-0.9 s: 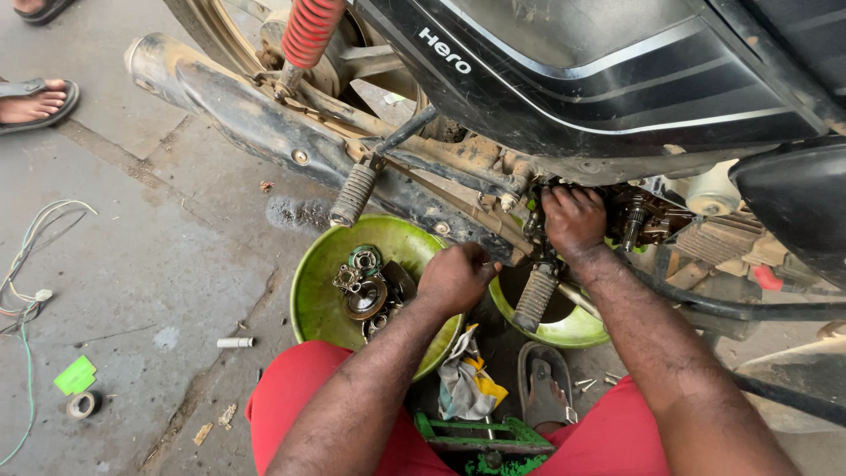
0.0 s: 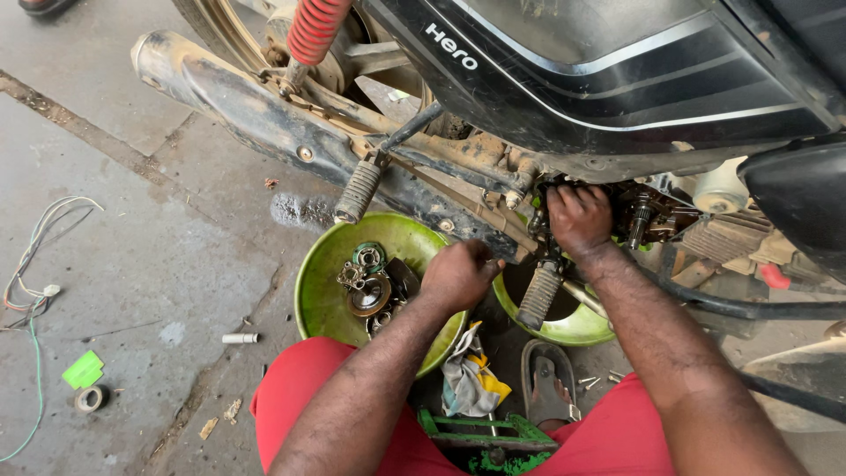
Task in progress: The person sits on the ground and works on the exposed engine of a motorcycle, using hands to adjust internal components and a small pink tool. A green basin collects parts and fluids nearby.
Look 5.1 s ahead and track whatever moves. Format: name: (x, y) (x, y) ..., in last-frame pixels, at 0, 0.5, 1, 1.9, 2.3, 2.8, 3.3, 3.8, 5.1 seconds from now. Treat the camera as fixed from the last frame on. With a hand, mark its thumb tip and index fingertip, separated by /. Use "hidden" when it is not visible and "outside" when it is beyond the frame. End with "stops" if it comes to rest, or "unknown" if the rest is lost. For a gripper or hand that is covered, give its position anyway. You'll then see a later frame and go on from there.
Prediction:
left hand: (503, 268)/(487, 262) (505, 266)/(490, 262) (505, 266)/(489, 261) (503, 264)/(488, 261) (504, 263)/(489, 260) (505, 264)/(490, 259) (501, 254)/(491, 236) (499, 254)/(508, 246) (508, 279)/(489, 263)
right hand: (553, 197)/(551, 190) (557, 199)/(554, 190) (554, 198)/(551, 190) (556, 196)/(554, 188) (557, 200)/(553, 189) (555, 199)/(548, 189) (537, 226)/(532, 220) (543, 260)/(539, 248) (574, 196)/(562, 183)

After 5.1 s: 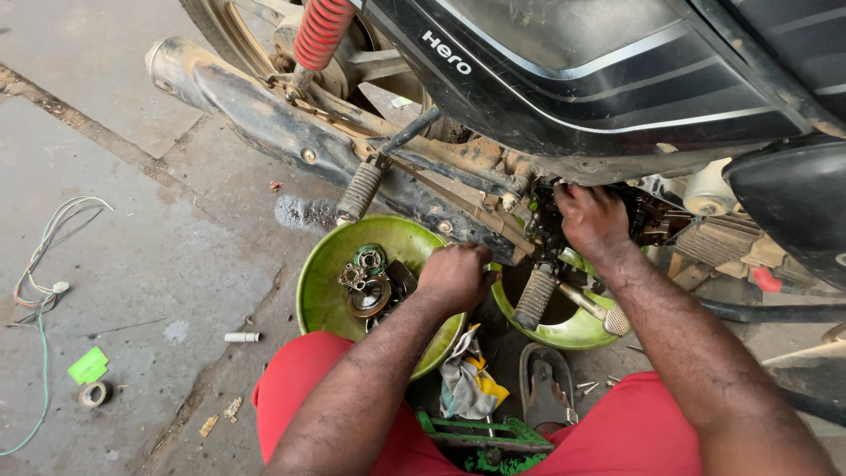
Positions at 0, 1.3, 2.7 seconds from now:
right hand: (571, 201)/(559, 188) (568, 203)/(559, 196) (562, 210)/(562, 210)

